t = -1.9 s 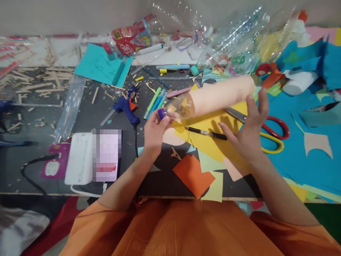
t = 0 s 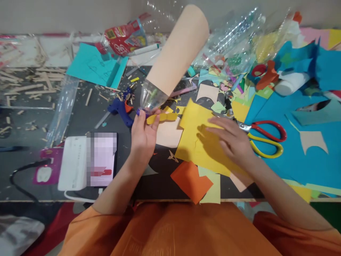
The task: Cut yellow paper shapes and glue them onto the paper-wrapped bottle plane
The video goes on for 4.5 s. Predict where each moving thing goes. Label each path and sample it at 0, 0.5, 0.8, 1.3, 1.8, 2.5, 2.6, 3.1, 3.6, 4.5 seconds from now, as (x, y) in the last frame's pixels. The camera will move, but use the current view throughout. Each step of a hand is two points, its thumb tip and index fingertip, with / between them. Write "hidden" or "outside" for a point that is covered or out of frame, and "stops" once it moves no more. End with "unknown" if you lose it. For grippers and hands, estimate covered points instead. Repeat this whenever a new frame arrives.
yellow paper propeller cutout: (162, 117) (183, 125) (172, 122) (177, 120) (184, 125) (183, 124) (183, 124) (182, 124) (187, 130) (196, 113)
paper-wrapped plastic bottle: (172, 63) (232, 93) (250, 96) (244, 94) (257, 83) (256, 79) (250, 71) (216, 92) stops
blue hot glue gun: (120, 110) (120, 110) (120, 110) (120, 110) (120, 110) (120, 110) (120, 110) (120, 110) (120, 110) (125, 102)
left hand: (140, 107)/(146, 111) (178, 122)/(181, 126) (167, 122)/(165, 112) (170, 125)/(170, 111) (175, 135)/(181, 127) (174, 138)/(177, 126) (173, 139)/(176, 129) (173, 130)/(174, 124) (181, 134)/(176, 141) (117, 107)/(117, 108)
right hand: (215, 136)/(202, 134) (201, 121)/(187, 107) (226, 107)/(214, 89) (238, 100)/(217, 85) (213, 112)/(210, 99) (221, 102)/(216, 100) (224, 98)/(218, 94) (210, 113)/(215, 102) (187, 128)/(191, 127) (202, 114)/(199, 128)

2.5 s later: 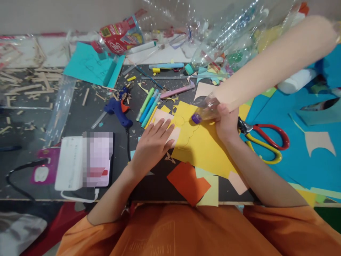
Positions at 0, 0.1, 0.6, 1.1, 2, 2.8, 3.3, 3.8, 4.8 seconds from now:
yellow paper propeller cutout: (180, 124) (180, 124) (179, 124) (183, 131) (193, 113) (190, 121) (192, 119) stops
paper-wrapped plastic bottle: (256, 77) (250, 68) (213, 91) stops
blue hot glue gun: (117, 110) (117, 110) (117, 110) (117, 110) (120, 102) (143, 116) (155, 124) (158, 125) (158, 125)
left hand: (171, 139)/(174, 126) (170, 139)/(173, 129) (170, 130)/(172, 124) (178, 135)/(172, 141) (112, 107)/(113, 108) (152, 133)/(154, 133) (158, 133)/(161, 140) (161, 134)/(161, 140) (160, 134)/(157, 143)
right hand: (218, 101)/(214, 99) (222, 97)/(217, 93) (207, 113)/(212, 101) (182, 129)/(188, 128) (199, 114)/(196, 129) (192, 121)/(196, 129) (193, 118)/(195, 127) stops

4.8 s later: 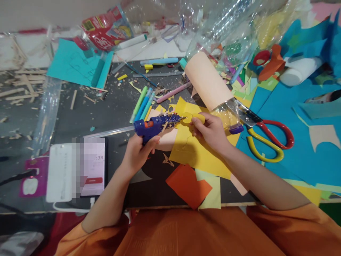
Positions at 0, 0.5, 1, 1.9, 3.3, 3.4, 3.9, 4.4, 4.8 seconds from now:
yellow paper propeller cutout: (190, 119) (190, 119) (190, 118) (187, 120) (180, 127) (177, 126) (169, 123) (157, 117) (167, 121)
paper-wrapped plastic bottle: (213, 89) (213, 89) (213, 89) (213, 89) (213, 89) (213, 89) (212, 85) (220, 87) (235, 96)
blue hot glue gun: (153, 127) (153, 127) (155, 128) (139, 125) (108, 111) stops
left hand: (156, 137)/(154, 146) (157, 137)/(158, 144) (158, 137)/(160, 142) (146, 132)/(146, 142) (177, 127)/(165, 133) (175, 126)/(162, 132) (167, 124)/(156, 131) (155, 121)/(146, 129) (165, 124)/(156, 133)
right hand: (190, 118)/(192, 127) (190, 118)/(193, 127) (190, 116)/(193, 126) (189, 118)/(194, 129) (188, 125)/(185, 128) (198, 127)/(193, 128) (208, 106)/(218, 86) (207, 116)/(194, 109) (210, 115)/(199, 101)

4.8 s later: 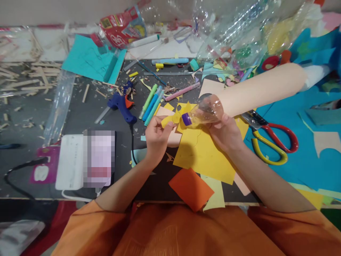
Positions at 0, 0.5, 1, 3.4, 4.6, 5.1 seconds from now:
yellow paper propeller cutout: (176, 118) (178, 120) (179, 118) (178, 110) (172, 113) (171, 117)
paper-wrapped plastic bottle: (245, 96) (238, 101) (238, 102) (245, 108) (242, 111) (244, 115)
left hand: (174, 120)/(164, 129) (178, 125)/(171, 133) (180, 127)/(171, 133) (166, 123)/(182, 107) (165, 122)/(175, 107) (173, 125)/(177, 107)
right hand: (220, 114)/(208, 100) (218, 113)/(206, 101) (218, 112)/(207, 101) (205, 122)/(201, 101) (202, 128)/(199, 110) (199, 134)/(197, 115)

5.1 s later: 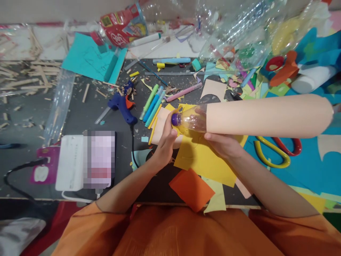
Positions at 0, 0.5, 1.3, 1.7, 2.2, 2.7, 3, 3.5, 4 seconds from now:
yellow paper propeller cutout: (173, 119) (174, 116) (177, 118) (176, 122) (177, 123) (183, 130) (177, 113) (177, 119) (181, 109)
paper-wrapped plastic bottle: (248, 118) (245, 113) (246, 109) (241, 108) (236, 107) (234, 106) (253, 111) (256, 115) (255, 108)
left hand: (174, 127)/(179, 108) (177, 135)/(172, 109) (171, 123)/(177, 111) (175, 123)/(175, 116) (182, 131)/(176, 118) (184, 141)/(181, 124) (179, 136)/(177, 108) (180, 136)/(181, 108) (184, 144)/(180, 111)
right hand: (201, 137)/(199, 117) (204, 131)/(198, 110) (210, 129)/(205, 106) (214, 130)/(208, 104) (215, 125)/(205, 111) (224, 125)/(203, 115) (209, 131)/(204, 108) (206, 132)/(200, 110) (212, 123)/(207, 101)

